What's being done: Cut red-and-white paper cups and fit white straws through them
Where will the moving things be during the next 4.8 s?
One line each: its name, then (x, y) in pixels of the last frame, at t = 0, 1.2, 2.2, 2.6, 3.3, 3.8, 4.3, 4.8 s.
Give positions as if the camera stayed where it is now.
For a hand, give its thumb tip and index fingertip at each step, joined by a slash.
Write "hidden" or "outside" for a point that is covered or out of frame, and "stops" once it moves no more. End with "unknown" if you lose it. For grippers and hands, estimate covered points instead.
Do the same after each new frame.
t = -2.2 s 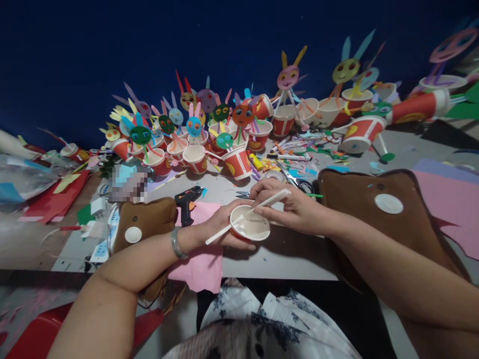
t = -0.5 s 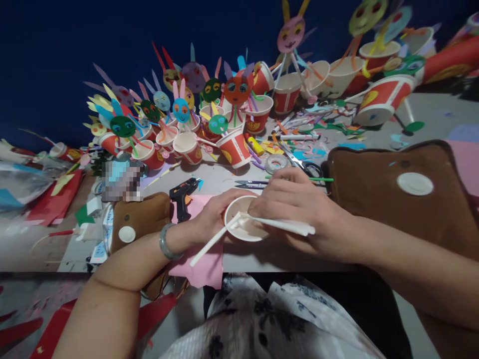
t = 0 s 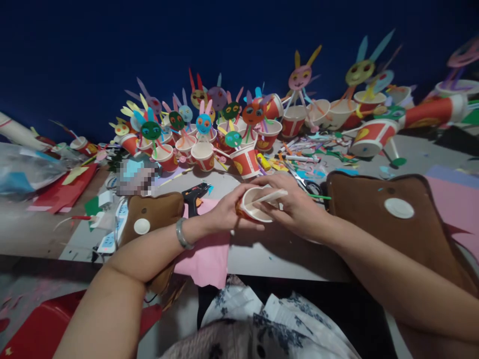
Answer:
red-and-white paper cup with white straws: (254, 205) (244, 190) (244, 195) (247, 196) (246, 194) (241, 187) (250, 189) (258, 181)
left hand: (266, 232)/(263, 189) (247, 183)/(255, 168) (252, 201)/(246, 176) (254, 200)/(247, 178) (255, 200)/(247, 179) (254, 200)/(244, 160) (253, 206)/(248, 165) (240, 175)/(234, 185)
right hand: (258, 202)/(251, 200) (254, 193)/(254, 185) (268, 183)/(265, 181) (264, 185)/(268, 190) (263, 186)/(260, 185) (264, 186)/(262, 170) (256, 200)/(251, 176) (261, 186)/(261, 168)

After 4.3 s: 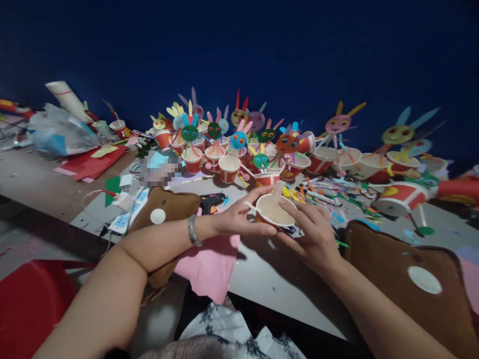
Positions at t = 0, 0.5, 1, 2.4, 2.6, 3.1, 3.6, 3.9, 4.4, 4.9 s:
red-and-white paper cup with white straws: (273, 212) (283, 208) (279, 210) (275, 215) (279, 214) (270, 217) (254, 199) (253, 199) (249, 192) (256, 204)
small dark thread snips: hidden hidden hidden hidden hidden hidden (272, 220) (270, 217) (282, 208) (265, 229)
left hand: (275, 231)/(277, 190) (268, 197)/(256, 204) (268, 202)/(265, 207) (268, 209)/(270, 204) (268, 210)/(267, 203) (279, 236)/(278, 209) (264, 191)/(265, 186) (262, 191)/(264, 185) (256, 179)/(256, 182) (264, 188)/(263, 192)
right hand: (274, 225)/(278, 201) (283, 213)/(289, 196) (281, 217)/(283, 199) (276, 219)/(279, 204) (280, 219)/(284, 201) (269, 236)/(289, 191) (278, 223)/(274, 222) (277, 222)/(277, 225) (281, 227)/(283, 234) (264, 223)/(270, 244)

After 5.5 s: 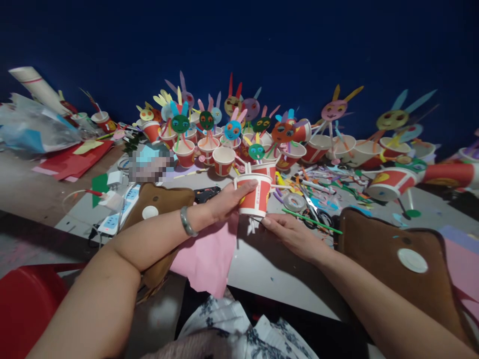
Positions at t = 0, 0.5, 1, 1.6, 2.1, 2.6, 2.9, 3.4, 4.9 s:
red-and-white paper cup with white straws: (254, 195) (254, 195) (254, 195) (247, 184) (252, 190) (254, 194) (255, 197) (256, 198) (262, 201)
small dark thread snips: (262, 221) (260, 220) (260, 220) (261, 229) (260, 223) (265, 221) (264, 223) (262, 223) (267, 230)
left hand: (259, 179)/(260, 184) (261, 179)/(259, 186) (261, 180)/(260, 186) (244, 158)/(257, 171) (253, 169)/(256, 177) (256, 174)/(261, 181) (256, 174)/(263, 185) (256, 174)/(264, 187) (267, 221)/(262, 187)
right hand: (261, 217)/(268, 234) (259, 217)/(268, 234) (258, 217)/(270, 233) (255, 234)/(262, 234) (262, 222)/(270, 237) (265, 217)/(262, 234) (263, 218)/(263, 235) (262, 221)/(267, 236) (272, 213)/(273, 210)

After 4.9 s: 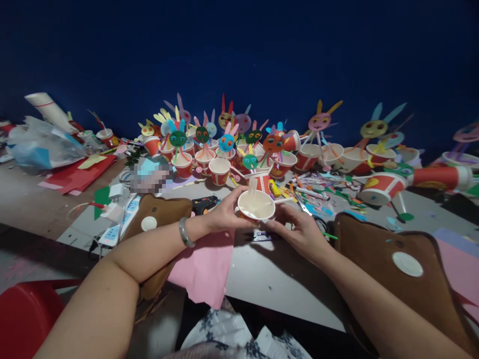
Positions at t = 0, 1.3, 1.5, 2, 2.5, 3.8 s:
red-and-white paper cup with white straws: (256, 208) (251, 210) (251, 210) (254, 214) (253, 215) (252, 228)
left hand: (260, 228)/(255, 195) (228, 168)/(242, 173) (245, 193)/(245, 176) (249, 203)/(251, 194) (252, 210)/(251, 195) (255, 214)/(252, 214)
right hand: (265, 220)/(267, 217) (271, 215)/(275, 197) (270, 216)/(277, 194) (261, 223)/(269, 199) (262, 226)/(254, 225) (248, 242)/(247, 238)

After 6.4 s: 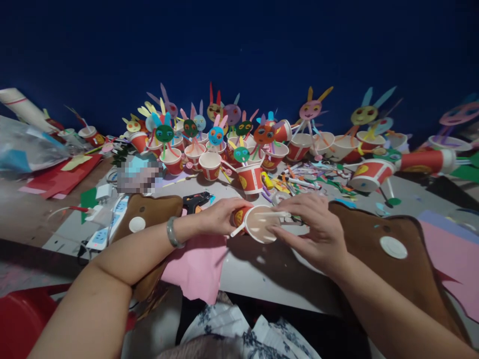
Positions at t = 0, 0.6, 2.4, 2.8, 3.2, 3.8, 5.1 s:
red-and-white paper cup with white straws: (258, 222) (261, 234) (250, 200) (255, 208) (254, 209) (253, 200) (264, 197)
left hand: (248, 233)/(257, 213) (245, 244)/(262, 233) (254, 227)/(263, 202) (257, 236)/(265, 213) (259, 236)/(262, 213) (258, 229)/(264, 204) (244, 187)/(242, 194)
right hand: (269, 222)/(273, 211) (275, 233)/(269, 235) (279, 200)/(292, 171) (279, 202)/(279, 199) (274, 207)/(264, 203) (255, 218)/(264, 191) (255, 214)/(257, 194)

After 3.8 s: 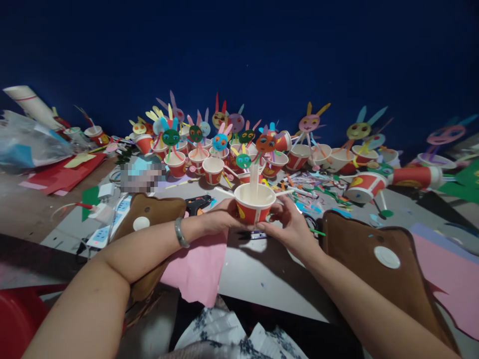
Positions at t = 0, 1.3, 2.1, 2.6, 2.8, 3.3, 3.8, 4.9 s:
red-and-white paper cup with white straws: (254, 204) (265, 203) (261, 211) (265, 202) (262, 205) (267, 203) (265, 206) (255, 208)
left hand: (259, 232)/(265, 209) (247, 191)/(244, 198) (248, 204)/(248, 194) (244, 195)/(243, 194) (244, 198)/(245, 200) (248, 199)/(250, 196) (249, 200)/(245, 198) (246, 200)/(233, 197)
right hand: (255, 222)/(264, 197) (256, 218)/(258, 199) (253, 226)/(249, 208) (257, 216)/(261, 202) (255, 219)/(259, 205) (258, 219)/(259, 200) (255, 221)/(257, 206) (264, 215)/(265, 197)

